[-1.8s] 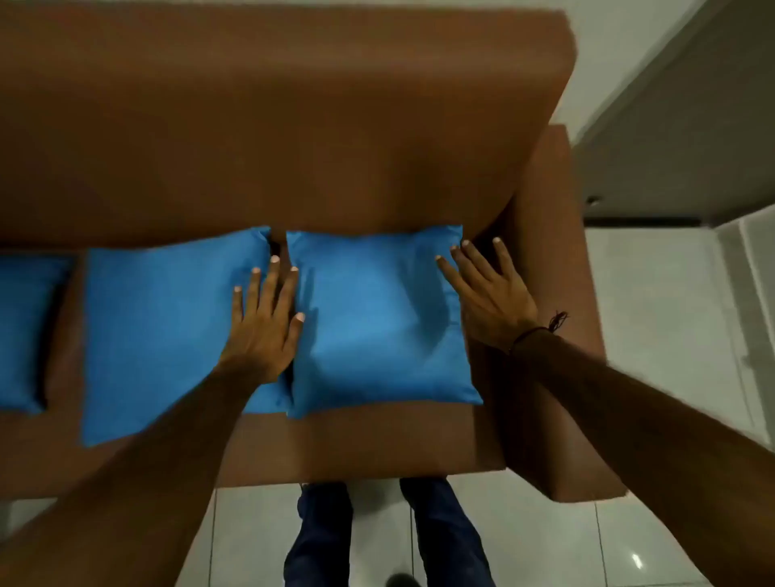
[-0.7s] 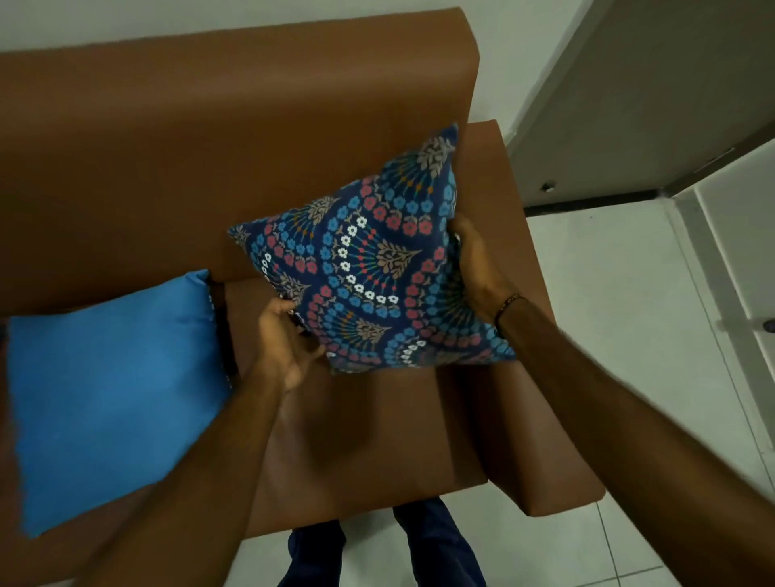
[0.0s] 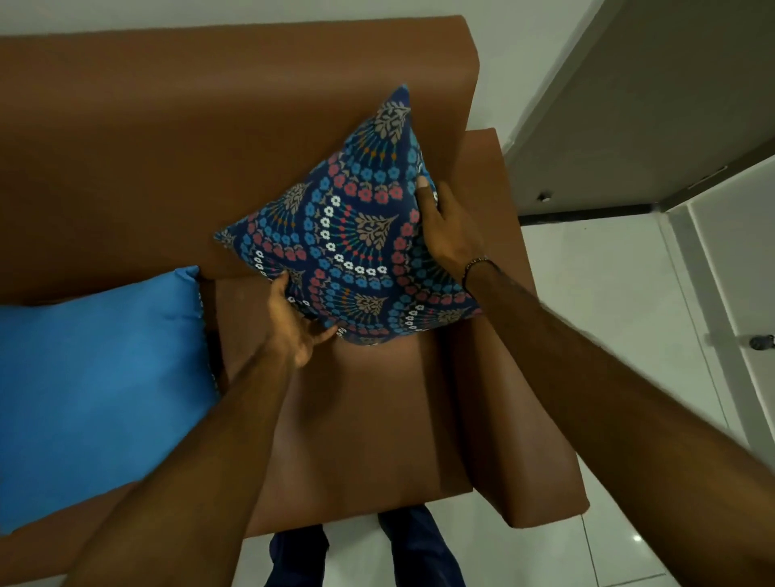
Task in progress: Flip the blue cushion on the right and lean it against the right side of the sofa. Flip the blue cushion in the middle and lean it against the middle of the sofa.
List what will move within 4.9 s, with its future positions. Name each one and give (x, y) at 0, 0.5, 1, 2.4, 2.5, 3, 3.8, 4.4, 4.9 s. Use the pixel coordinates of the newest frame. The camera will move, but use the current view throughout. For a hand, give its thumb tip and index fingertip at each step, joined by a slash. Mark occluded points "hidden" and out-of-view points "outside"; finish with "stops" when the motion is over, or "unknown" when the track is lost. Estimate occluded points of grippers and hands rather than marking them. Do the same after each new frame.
blue cushion with patterned side: (357, 236) (356, 221) (374, 232) stops
blue cushion with patterned side: (97, 390) (97, 390) (97, 390) (98, 425) (102, 421) (65, 340) (24, 249) (15, 249) (57, 247)
left hand: (285, 270)/(316, 275) (281, 267)/(306, 267) (200, 307)/(219, 311) (2, 414)/(21, 434) outside/(30, 418) outside outside outside outside
right hand: (419, 179)/(414, 180) (419, 159)/(402, 168) (282, 280)/(303, 275) (148, 336)/(153, 351) (130, 343)/(150, 351) (133, 399)/(158, 369) (101, 318)/(126, 309) (83, 325)/(83, 311) (107, 335)/(123, 323)

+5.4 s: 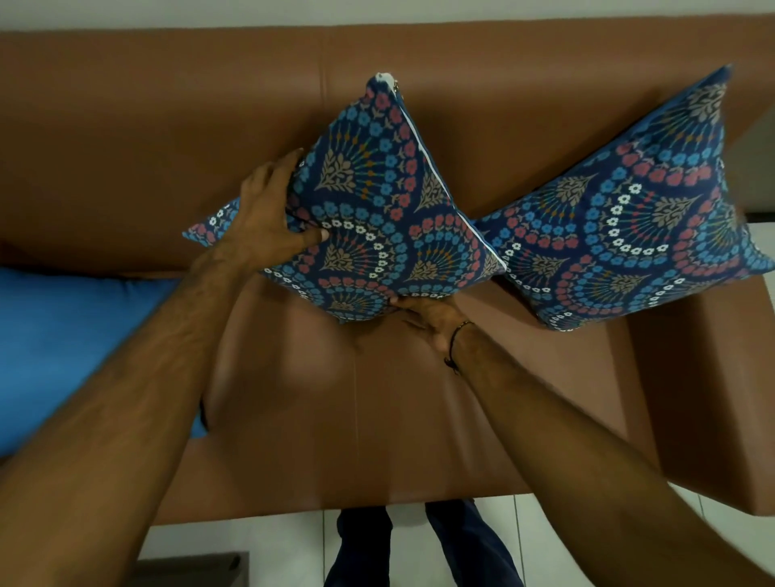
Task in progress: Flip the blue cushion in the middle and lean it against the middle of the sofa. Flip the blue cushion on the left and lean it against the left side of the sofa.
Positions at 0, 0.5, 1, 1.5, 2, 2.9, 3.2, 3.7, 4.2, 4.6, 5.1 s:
blue cushion with patterned side: (357, 218) (358, 221) (359, 220) (351, 227) (319, 229) stops
blue cushion with patterned side: (63, 345) (63, 345) (63, 345) (63, 345) (63, 345) (21, 327) (93, 375) (208, 391) (8, 272) (35, 254) (14, 243)
left hand: (328, 238)/(294, 154) (328, 245)/(281, 168) (320, 245)/(283, 181) (276, 307)/(222, 247) (23, 386)/outside outside outside/(14, 396) (142, 388)/(166, 397) outside outside/(18, 292) outside/(29, 285)
right hand: (386, 303)/(395, 292) (392, 294)/(405, 293) (401, 288)/(430, 276) (347, 311)/(372, 300) (87, 345)/(144, 297) (116, 242)/(128, 282) (101, 287)/(141, 312) (172, 336)/(217, 335) (20, 311)/(66, 227) (41, 276)/(76, 204) (1, 249)/(34, 180)

